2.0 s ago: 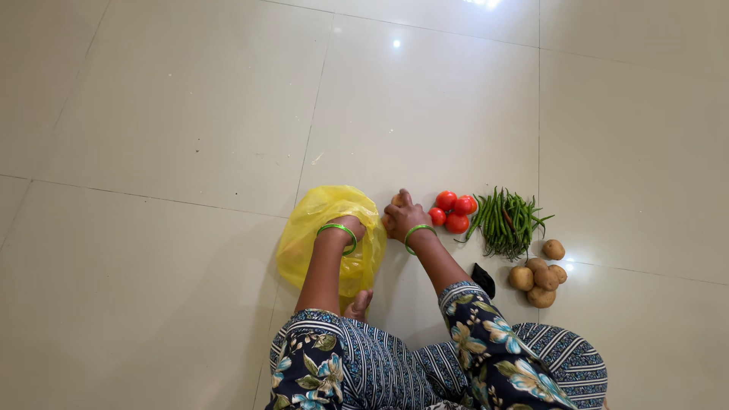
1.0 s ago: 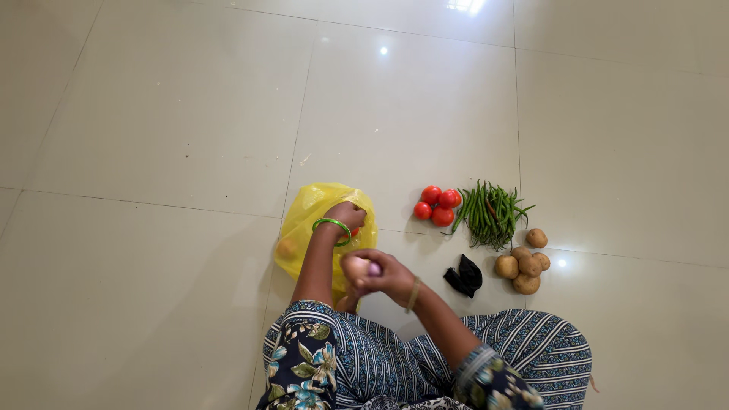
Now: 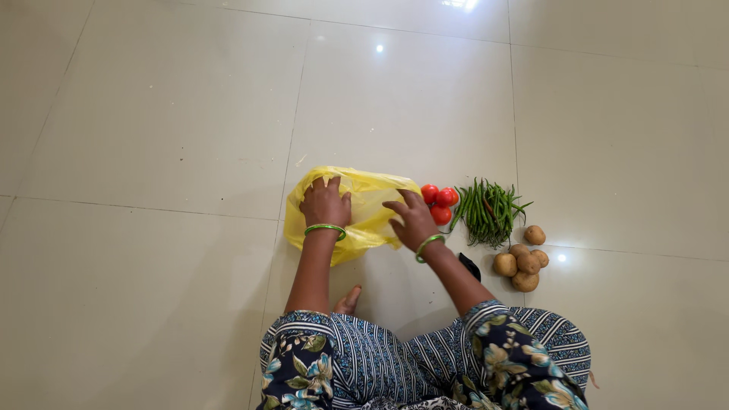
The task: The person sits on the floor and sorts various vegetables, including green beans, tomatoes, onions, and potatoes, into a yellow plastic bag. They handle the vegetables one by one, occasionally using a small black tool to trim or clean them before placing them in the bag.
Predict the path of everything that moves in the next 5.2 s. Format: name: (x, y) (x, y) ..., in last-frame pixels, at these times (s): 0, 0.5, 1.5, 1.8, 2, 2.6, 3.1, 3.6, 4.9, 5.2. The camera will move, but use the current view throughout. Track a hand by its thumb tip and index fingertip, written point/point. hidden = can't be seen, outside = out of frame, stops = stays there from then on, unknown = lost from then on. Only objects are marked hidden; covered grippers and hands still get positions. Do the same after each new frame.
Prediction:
yellow plastic bag: (353, 213) (354, 221) (345, 218) (345, 218) (345, 218) (350, 220) (350, 216) (349, 215) (342, 218) (341, 222)
small red tomato: (423, 211) (423, 211) (418, 231) (417, 237) (377, 217) (337, 212) hidden hidden hidden hidden
pair of red tomatoes: (435, 205) (434, 207) (431, 235) (433, 245) (420, 241) (357, 214) hidden hidden hidden hidden
orange-red tomato: (447, 198) (447, 198) (447, 198) (447, 198) (447, 198) (447, 198) (450, 221) (424, 217) hidden hidden
left hand: (347, 198)/(335, 181) (405, 257)/(395, 243) (411, 246)/(414, 234) (420, 250)/(414, 230) (384, 230)/(373, 213) (331, 194)/(333, 193) (340, 192)/(342, 194) (348, 193)/(353, 183) (358, 239)/(346, 237) (344, 241)/(339, 241)
right hand: (391, 221)/(386, 203) (428, 231)/(427, 193) (431, 255)/(420, 234) (426, 257)/(427, 228) (428, 246)/(421, 219) (362, 220)/(360, 206) (444, 229)/(443, 214) (414, 226)/(419, 211) (492, 216)/(524, 201) (470, 218)/(507, 194)

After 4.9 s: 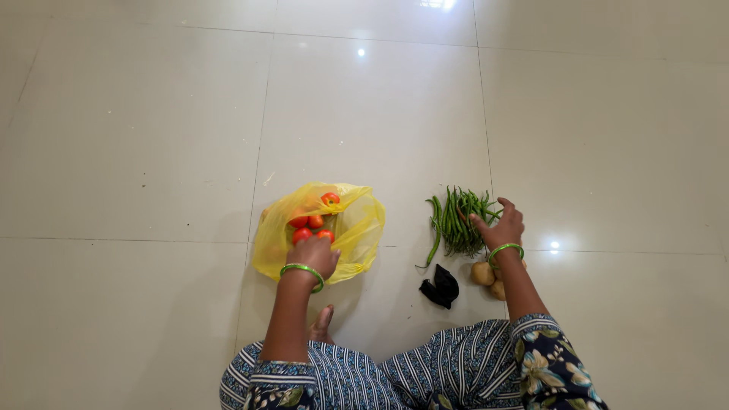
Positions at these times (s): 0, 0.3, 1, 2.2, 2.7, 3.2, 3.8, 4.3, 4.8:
bunch of green beans: (464, 221) (461, 222) (422, 228) stops
left hand: (337, 254)/(325, 252) (323, 256)/(319, 256) (293, 220)/(294, 202) (311, 200)/(302, 210) (326, 239)/(302, 224) (314, 261)/(295, 253) (296, 262)/(275, 235) (322, 250)/(325, 233) (326, 238)/(318, 225)
right hand: (472, 219)/(502, 202) (451, 222)/(486, 195) (419, 259)/(429, 214) stops

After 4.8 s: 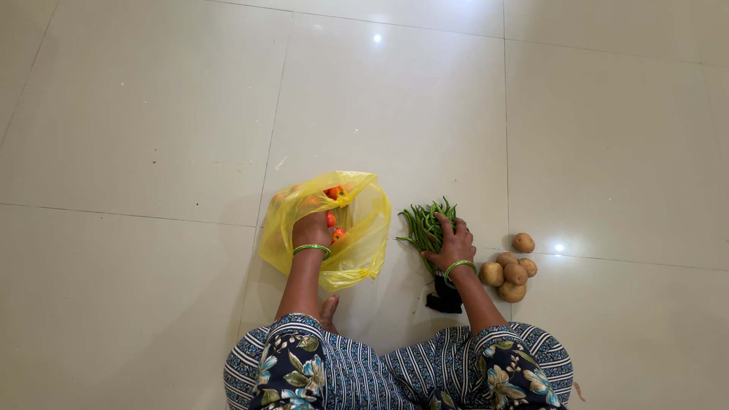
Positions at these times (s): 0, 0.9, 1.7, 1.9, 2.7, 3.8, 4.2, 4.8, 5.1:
red tomato: hidden (352, 218) (398, 227) (430, 212) (496, 143) hidden hidden hidden hidden
left hand: (333, 229)/(326, 216) (353, 206)/(356, 208) (405, 225)/(400, 214) (409, 230)/(398, 209) (403, 227)/(396, 211) (402, 223)/(394, 207) (399, 223)/(391, 206) (396, 221)/(388, 205) (380, 215)/(370, 199)
right hand: (424, 257)/(438, 214) (422, 257)/(437, 213) (405, 245)/(410, 210) (424, 220)/(430, 200) (517, 174)/(533, 157) (467, 225)/(468, 212) (423, 248)/(447, 207) (419, 256)/(438, 208) (424, 253)/(435, 208)

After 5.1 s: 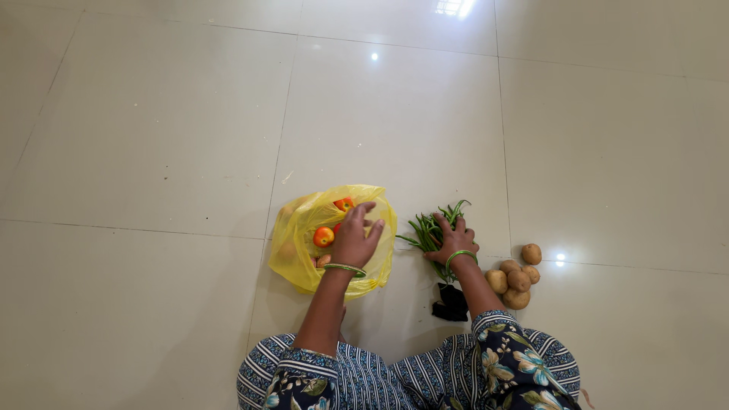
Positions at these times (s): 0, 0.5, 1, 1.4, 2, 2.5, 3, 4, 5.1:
yellow plastic bag: (333, 239) (333, 234) (335, 233) (337, 231) (339, 233) (344, 234) (343, 222) (338, 224) (331, 226)
bunch of green beans: (436, 235) (425, 239) (419, 240) (441, 246) (434, 230) (349, 236) (338, 208) (329, 227) (329, 227)
few green beans: hidden hidden hidden hidden hidden (431, 247) (431, 247) (418, 235) (453, 228)
single green bean: hidden hidden hidden hidden hidden (474, 234) (474, 234) (474, 234) (457, 228)
left hand: (381, 222)/(372, 206) (342, 226)/(331, 215) (318, 235)/(324, 210) (313, 225)/(321, 192) (319, 236)/(325, 192) (324, 232)/(324, 188) (330, 233)/(327, 187) (315, 223)/(313, 191) (359, 268)/(361, 266)
right hand: (426, 259)/(437, 213) (416, 269)/(421, 224) (422, 266)/(418, 231) (437, 259)/(456, 228) (433, 243)/(448, 198) (355, 238)/(351, 209) (334, 222)/(348, 199) (419, 249)/(426, 233) (460, 240)/(464, 234)

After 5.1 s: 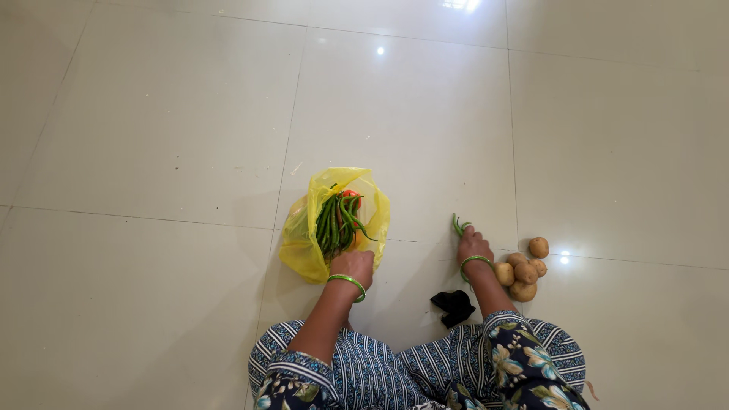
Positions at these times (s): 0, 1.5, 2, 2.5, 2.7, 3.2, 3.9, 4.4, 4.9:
yellow plastic bag: (336, 223) (339, 233) (338, 239) (340, 239) stops
handful of potatoes: (530, 263) (521, 254) (519, 258) (512, 261) (506, 259) (481, 236) (326, 228) stops
pair of potatoes: (514, 282) (514, 282) (514, 282) (514, 282) (514, 282) (514, 282) (514, 282) (514, 282) (486, 275)
left hand: (364, 265)/(365, 263) (354, 239)/(334, 218) (304, 245)/(307, 214) (304, 245)/(306, 210) (305, 243)/(307, 209) (307, 244)/(309, 204) (321, 242)/(314, 202) (310, 238)/(309, 198) (310, 238)/(309, 198)
right hand: (466, 239)/(469, 232) (500, 242)/(527, 221) (497, 249)/(528, 228) (488, 257)/(516, 243) (489, 259)/(509, 246) (466, 240)/(475, 227) (338, 242)/(331, 215) (488, 270)/(511, 247) (462, 270)/(481, 251)

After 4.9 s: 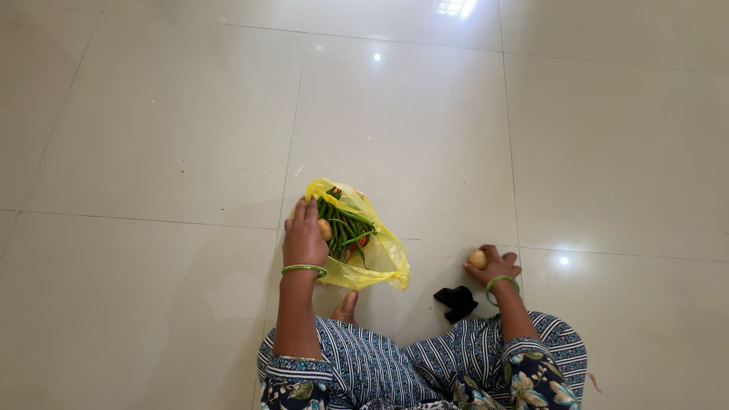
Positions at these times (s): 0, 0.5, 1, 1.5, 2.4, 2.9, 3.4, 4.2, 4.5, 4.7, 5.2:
yellow plastic bag: (347, 236) (350, 238) (348, 235) (350, 235) (341, 235) (344, 239) (338, 240) (331, 249) stops
pair of potatoes: (484, 266) (435, 237) (333, 239) hidden hidden hidden hidden hidden hidden hidden hidden
small black cloth: (456, 303) (456, 303) (456, 303) (456, 303) (446, 305) (447, 318) (453, 323) (459, 321) (459, 320) (458, 320) (476, 301)
few green beans: hidden hidden hidden hidden hidden hidden hidden hidden hidden (353, 254) (395, 267)
left hand: (313, 237)/(312, 197) (316, 239)/(313, 197) (328, 235)/(317, 197) (317, 230)/(314, 193) (359, 243)/(359, 240) (363, 253)/(362, 239) (346, 254)/(345, 239) (339, 247)/(334, 244) (354, 258)/(350, 250) (365, 263)/(361, 256) (396, 265)/(401, 264)
right hand: (464, 269)/(482, 250) (437, 232)/(439, 214) (339, 234)/(340, 215) (456, 224)/(452, 217) (445, 301)/(442, 286) (453, 299)/(445, 296) (454, 301)/(445, 299) (457, 295)/(450, 292) (458, 295)/(452, 291) (457, 294)/(452, 289) (472, 277)/(470, 266)

